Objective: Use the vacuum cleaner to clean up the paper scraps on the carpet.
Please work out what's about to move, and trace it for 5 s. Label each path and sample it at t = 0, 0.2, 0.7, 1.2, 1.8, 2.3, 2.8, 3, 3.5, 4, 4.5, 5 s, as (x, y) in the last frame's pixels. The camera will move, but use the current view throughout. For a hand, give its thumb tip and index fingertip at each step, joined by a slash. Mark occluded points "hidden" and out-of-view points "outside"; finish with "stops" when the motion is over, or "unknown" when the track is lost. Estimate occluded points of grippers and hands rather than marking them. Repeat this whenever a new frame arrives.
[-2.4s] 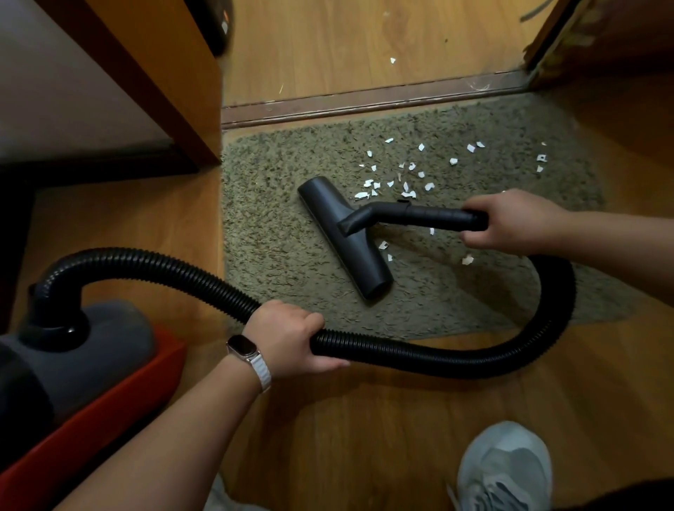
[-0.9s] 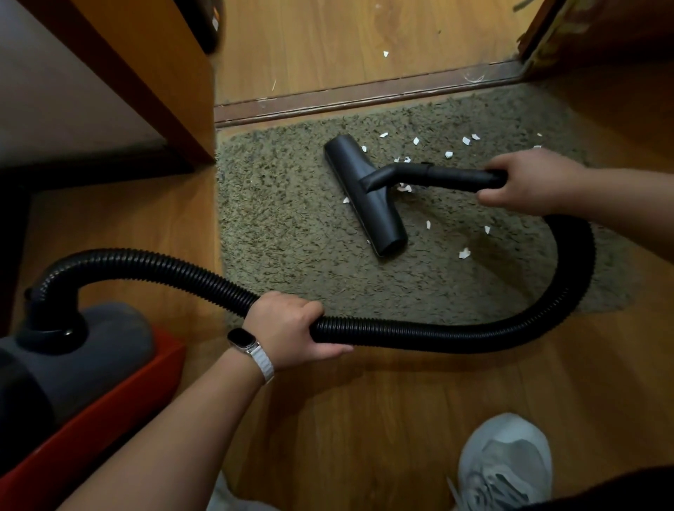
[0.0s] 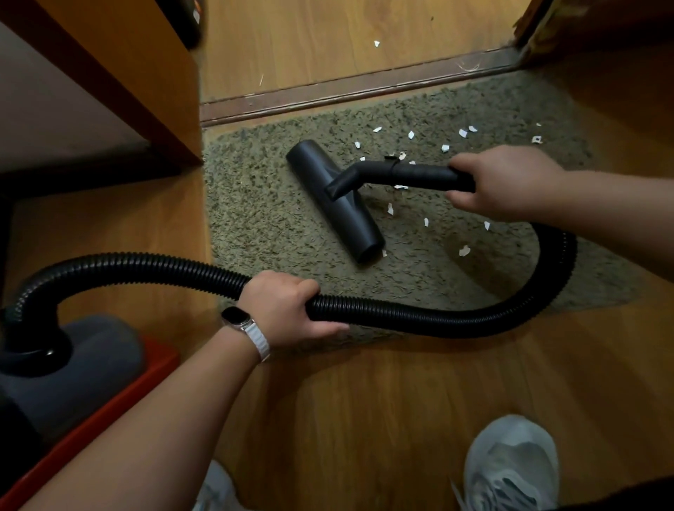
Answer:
black vacuum cleaner hose with floor nozzle: (395, 174) (404, 166) (394, 170) (419, 177) (437, 194) (459, 227) (427, 223) (445, 213) (455, 218) (452, 224) (472, 221) (536, 225)
left hand: (348, 320)/(304, 306) (346, 315)/(301, 302) (333, 299)/(291, 278) (332, 300)/(310, 275) (365, 354)/(365, 328) (376, 325)/(368, 306) (368, 320)/(354, 298) (368, 312)/(355, 289) (375, 308)/(357, 284) (382, 309)/(359, 281) (394, 305)/(370, 276) (410, 303)/(387, 274)
right hand: (447, 192)/(457, 179) (458, 185)/(469, 172) (445, 196)/(457, 178) (462, 212)/(481, 200) (479, 229)/(498, 221) (516, 268)/(530, 260) (481, 259)/(496, 251) (495, 252)/(509, 245) (500, 259)/(513, 251) (499, 268)/(510, 257) (525, 270)/(541, 266) (569, 282)/(592, 285)

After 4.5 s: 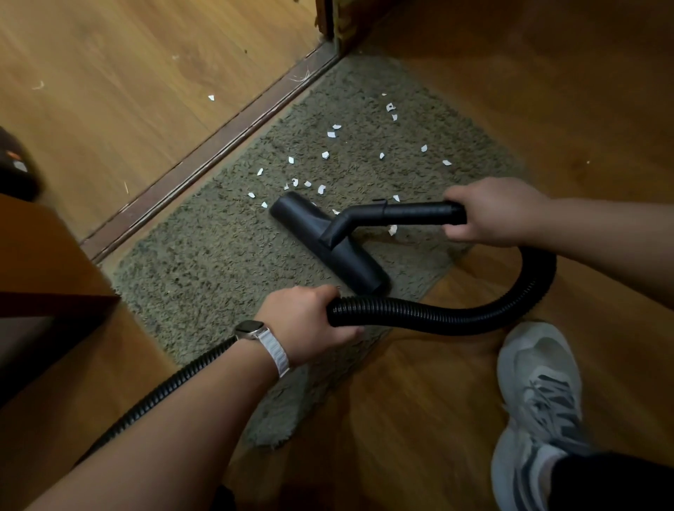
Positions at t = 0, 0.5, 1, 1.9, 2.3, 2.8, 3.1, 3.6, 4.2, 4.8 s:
black vacuum cleaner hose with floor nozzle: (381, 214) (428, 188) (366, 173) (340, 177) (368, 179) (328, 154) (288, 171) (275, 189) (330, 159) (267, 186)
left hand: (365, 322)/(332, 308) (376, 311)/(344, 298) (341, 308)/(306, 297) (320, 310)/(282, 304) (331, 311)/(291, 302) (310, 303)/(269, 298) (299, 303)/(259, 300) (296, 306)/(258, 302) (313, 296)/(277, 290) (299, 298)/(260, 295)
right hand: (443, 225)/(452, 215) (478, 214)/(495, 206) (411, 190)/(426, 180) (389, 188)/(403, 179) (418, 194)/(430, 185) (387, 165)/(396, 155) (347, 176)/(354, 165) (333, 192)/(340, 182) (382, 171)/(388, 156) (326, 188)/(334, 172)

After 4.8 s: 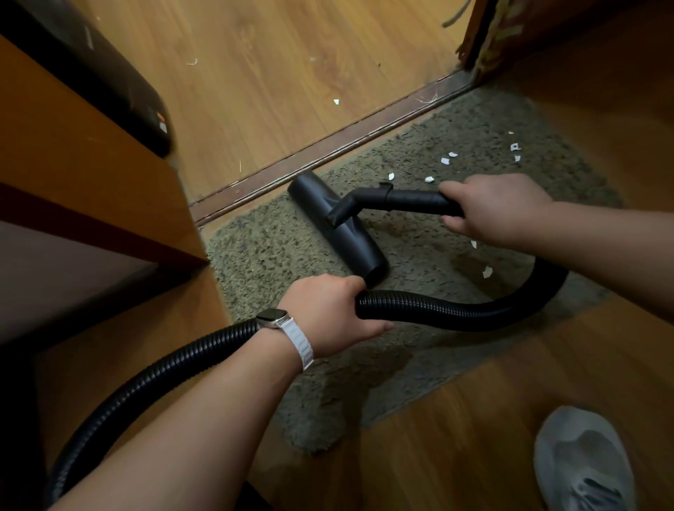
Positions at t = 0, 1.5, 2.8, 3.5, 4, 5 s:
black vacuum cleaner hose with floor nozzle: (388, 199) (363, 208) (398, 206) (402, 183) (473, 155) (488, 176)
left hand: (394, 318)/(353, 303) (359, 317)/(320, 305) (364, 323)/(324, 308) (373, 302)/(330, 295) (382, 281)/(340, 273) (407, 285)/(368, 270)
right hand: (440, 214)/(453, 200) (411, 219)/(420, 209) (455, 222)/(453, 207) (453, 198)/(455, 183) (510, 188)/(517, 178) (533, 214)/(543, 201)

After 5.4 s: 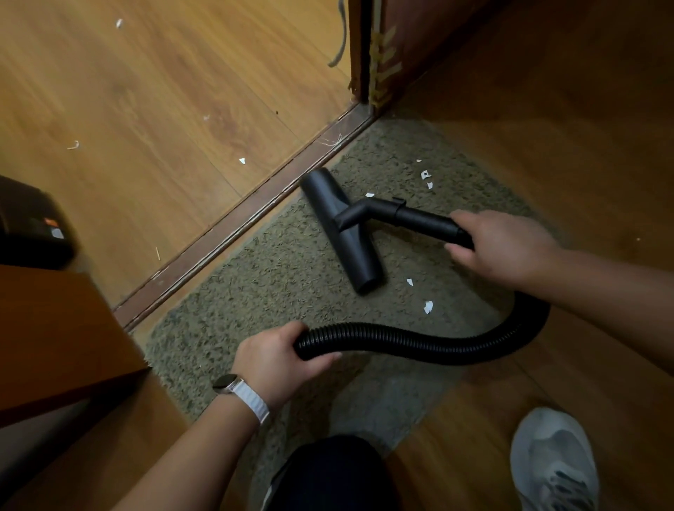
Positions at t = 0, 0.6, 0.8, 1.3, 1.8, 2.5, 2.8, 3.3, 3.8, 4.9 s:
black vacuum cleaner hose with floor nozzle: (397, 214) (380, 226) (400, 218) (415, 208) (423, 218) (460, 243) (473, 277) (480, 266) (485, 246) (451, 208)
left hand: (338, 353)/(303, 344) (329, 356)/(300, 343) (334, 345)/(300, 335) (345, 335)/(309, 327) (346, 342)/(313, 332) (385, 357)/(348, 338) (414, 366)/(379, 340) (416, 368)/(379, 342) (419, 368)/(384, 347) (403, 339)/(365, 326)
right hand: (444, 243)/(453, 226) (430, 250)/(439, 236) (452, 246)/(456, 229) (463, 240)/(466, 225) (479, 246)/(472, 223) (529, 269)/(518, 247) (547, 301)/(528, 269) (548, 294)/(538, 264) (541, 278)/(537, 251) (499, 237)/(499, 215)

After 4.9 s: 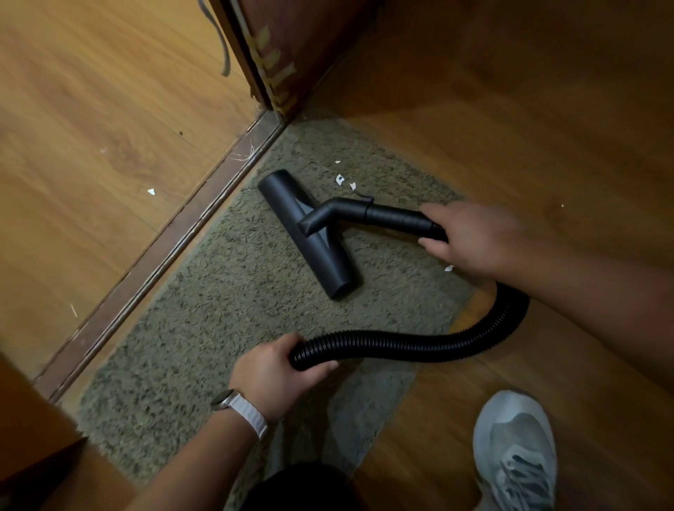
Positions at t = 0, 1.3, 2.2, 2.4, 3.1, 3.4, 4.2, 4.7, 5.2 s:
black vacuum cleaner hose with floor nozzle: (365, 212) (401, 180) (462, 215) (454, 215) (500, 240) (462, 247) (474, 266) (456, 242) (534, 274)
left hand: (334, 362)/(302, 350) (332, 339)/(302, 332) (364, 375)/(331, 356) (370, 369)/(339, 351) (381, 384)/(347, 356) (371, 376)/(341, 352) (389, 386)/(357, 355) (376, 375)/(342, 354) (395, 392)/(362, 363)
right hand: (419, 234)/(418, 210) (449, 215)/(456, 204) (519, 260)/(514, 239) (509, 251)/(505, 230) (554, 284)/(555, 251) (523, 294)/(516, 273) (539, 308)/(529, 290) (515, 279)/(507, 259) (593, 329)/(601, 313)

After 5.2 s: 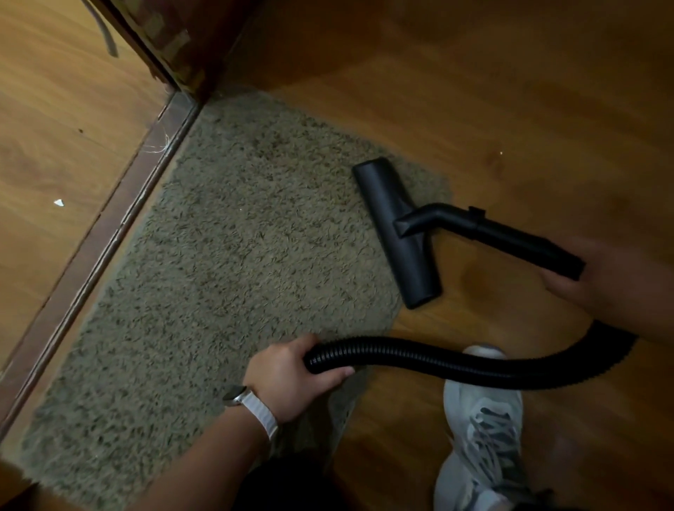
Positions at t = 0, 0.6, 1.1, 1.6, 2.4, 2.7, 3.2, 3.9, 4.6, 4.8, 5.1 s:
black vacuum cleaner hose with floor nozzle: (473, 225) (460, 225) (462, 217) (505, 225) (511, 210) (456, 245) (492, 237) (518, 204) (465, 235) (493, 233) (505, 227)
left hand: (350, 371)/(319, 347) (347, 369)/(318, 349) (345, 365)/(315, 346) (367, 378)/(333, 352) (361, 383)/(326, 355) (358, 380)/(326, 349) (367, 386)/(334, 357) (366, 379)/(331, 353) (359, 383)/(327, 352) (368, 390)/(333, 362) (366, 384)/(330, 356)
right hand: (536, 272)/(543, 254) (523, 266)/(515, 244) (524, 257)/(514, 231) (565, 275)/(566, 243) (558, 263)/(559, 235) (524, 285)/(512, 251) (555, 275)/(548, 254) (568, 249)/(567, 238) (527, 265)/(523, 254) (557, 267)/(552, 252) (560, 271)/(560, 252)

